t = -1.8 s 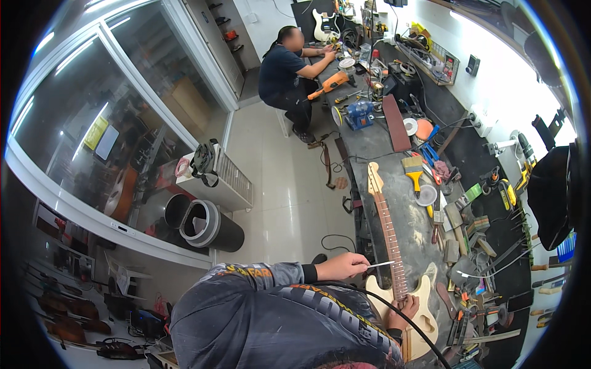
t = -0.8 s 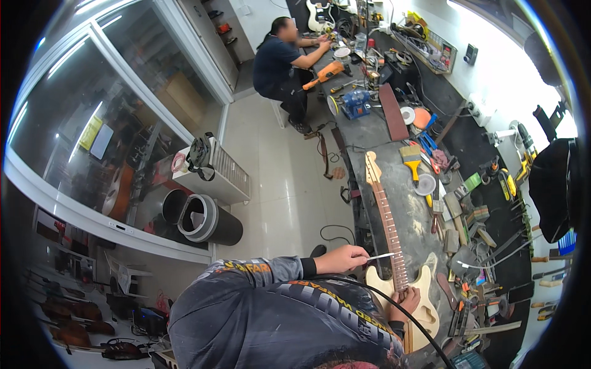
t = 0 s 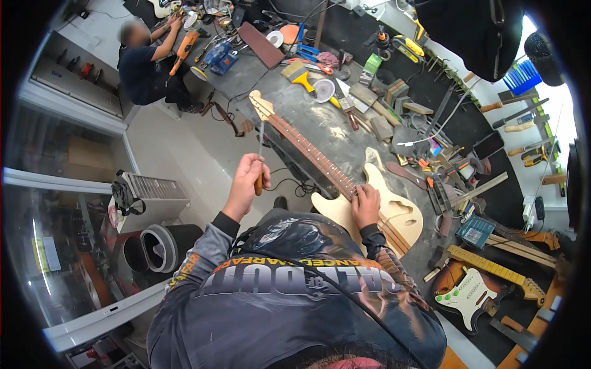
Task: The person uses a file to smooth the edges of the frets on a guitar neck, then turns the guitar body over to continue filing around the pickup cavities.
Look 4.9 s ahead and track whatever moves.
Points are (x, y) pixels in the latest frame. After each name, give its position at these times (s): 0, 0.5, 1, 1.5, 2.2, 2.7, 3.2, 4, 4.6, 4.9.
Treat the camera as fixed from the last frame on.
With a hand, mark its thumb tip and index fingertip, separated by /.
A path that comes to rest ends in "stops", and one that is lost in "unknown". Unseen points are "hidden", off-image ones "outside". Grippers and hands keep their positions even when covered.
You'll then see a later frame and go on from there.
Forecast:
unfinished wooden electric guitar: (354, 193) (348, 186) (347, 201) (337, 319) (310, 331) (314, 274) (304, 176) (312, 159) (305, 152) (305, 152)
metal file with wooden handle: (260, 152) (219, 157) (255, 138) (303, 130) (384, 205) (316, 149) (243, 111) (257, 92) (285, 136) (287, 146)
small dark sanding block: hidden hidden (284, 127) (324, 157) (379, 201) stops
left hand: (258, 161)/(264, 161) (231, 161)/(231, 168) (253, 142)/(248, 140) (300, 133)/(301, 119) (381, 210)/(377, 191) (320, 156)/(317, 153) (249, 115)/(252, 114) (262, 98)/(263, 94) (276, 134)/(276, 136) (283, 142)/(284, 147)
right hand: (355, 198)/(359, 187) (323, 166)/(329, 179) (327, 193)/(336, 203) (329, 309)/(322, 307) (322, 341)/(318, 329) (350, 331)/(345, 295) (351, 207)/(340, 186) (351, 183)/(338, 167) (306, 154)/(310, 152) (298, 143)/(298, 144)

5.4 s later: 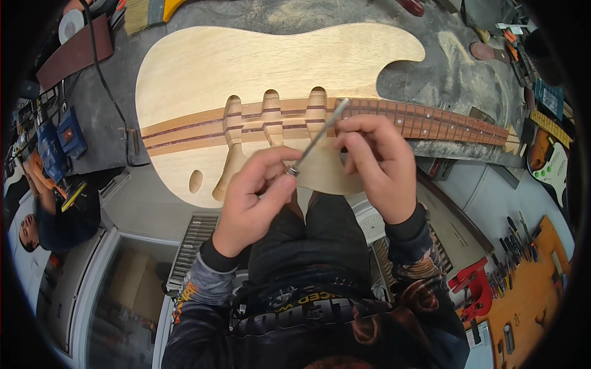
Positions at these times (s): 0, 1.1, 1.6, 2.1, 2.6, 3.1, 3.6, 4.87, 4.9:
unfinished wooden electric guitar: (334, 115) (338, 123) stops
metal file with wooden handle: (307, 151) (307, 129) (314, 139) (312, 138) (323, 129) (319, 137) (315, 133) (335, 123) (336, 124)
left hand: (291, 178)/(296, 152) (286, 166)/(293, 136) (292, 174)/(303, 141) (289, 176)/(298, 148) (294, 166)/(311, 133) (295, 174)/(308, 141) (292, 169)/(303, 139) (302, 161)/(321, 131) (302, 162)/(319, 131)
right hand: (348, 137)/(344, 131) (353, 144)/(343, 113) (349, 146)/(340, 114) (349, 144)/(342, 113) (350, 146)/(343, 114) (352, 146)/(342, 116) (352, 148)/(350, 114) stops

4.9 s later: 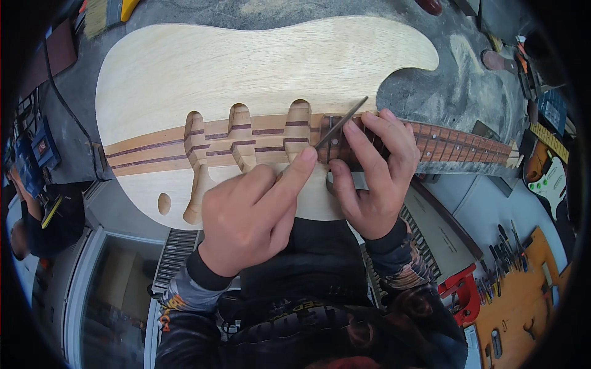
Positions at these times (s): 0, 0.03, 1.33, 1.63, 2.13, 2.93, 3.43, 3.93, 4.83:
metal file with wooden handle: (323, 141) (323, 143) (317, 147) (319, 154) (317, 156) (331, 139) (336, 146) (330, 155) (340, 159)
left hand: (282, 185)/(305, 152) (282, 187)/(302, 152) (286, 194)/(300, 158) (288, 202)/(302, 166) (285, 206)/(297, 170) (288, 188)/(308, 154) (301, 194)/(320, 156) (299, 203)/(316, 165) (315, 202)/(328, 171)

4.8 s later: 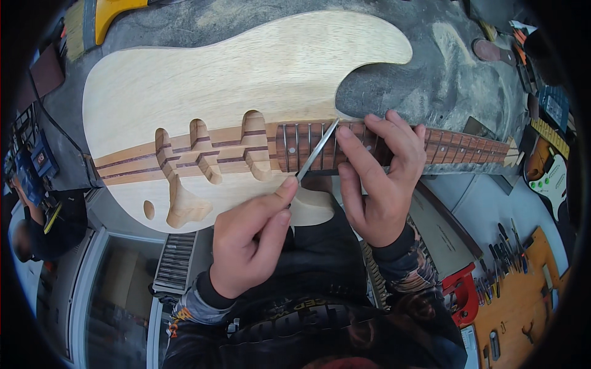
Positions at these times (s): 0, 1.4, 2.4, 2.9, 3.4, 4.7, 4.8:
metal file with wooden handle: (307, 164) (336, 139) (330, 160) (343, 139) (354, 138) (350, 156) (346, 166)
left hand: (283, 208)/(294, 177) (299, 189)/(316, 153) (301, 207)/(313, 172) (307, 188)/(326, 150) (310, 185)/(338, 149) (327, 206)/(335, 165) (321, 214)/(328, 173)
right hand: (352, 167)/(339, 135) (353, 168)/(347, 136) (378, 166)/(363, 137) (375, 168)/(361, 134) (373, 165)/(371, 135) (379, 165)/(384, 135) (377, 166)/(381, 135)

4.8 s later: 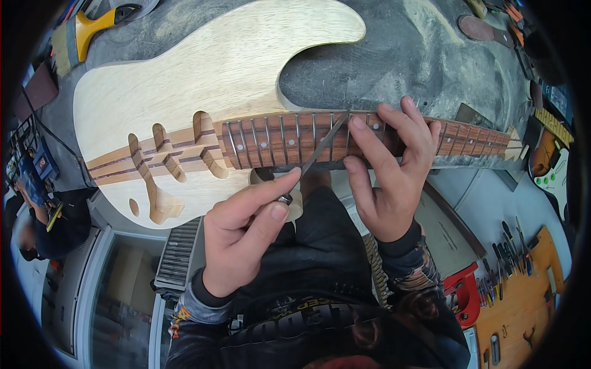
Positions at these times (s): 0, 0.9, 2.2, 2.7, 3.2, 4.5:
metal file with wooden handle: (309, 161) (337, 132) (343, 156) (346, 152) (341, 143) (363, 152)
left hand: (283, 212)/(290, 169) (305, 184)/(321, 143) (321, 203)/(328, 165) (322, 201)/(327, 161) (317, 192)/(319, 152) (340, 203)/(347, 163)
right hand: (352, 160)/(348, 125) (362, 159)/(362, 126) (379, 156)/(383, 123) (376, 158)/(379, 125) (387, 160)/(382, 128) (392, 161)/(392, 127)

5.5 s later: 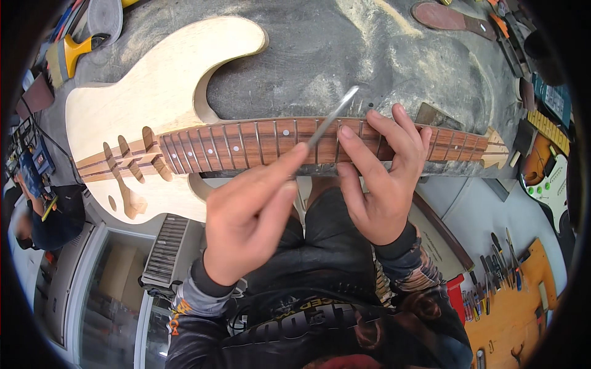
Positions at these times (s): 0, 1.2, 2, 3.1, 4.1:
unfinished wooden electric guitar: (185, 150) (188, 149) stops
metal file with wooden handle: (316, 137) (249, 143) (346, 151) (346, 134) (354, 157)
left hand: (289, 186)/(299, 143) (228, 184)/(235, 142) (354, 197)/(351, 171) (181, 136)/(181, 112) (149, 120)/(150, 93)
right hand: (349, 165)/(339, 134) (355, 166)/(338, 130) (355, 210)/(363, 157) (379, 182)/(363, 139) (377, 199)/(365, 158)

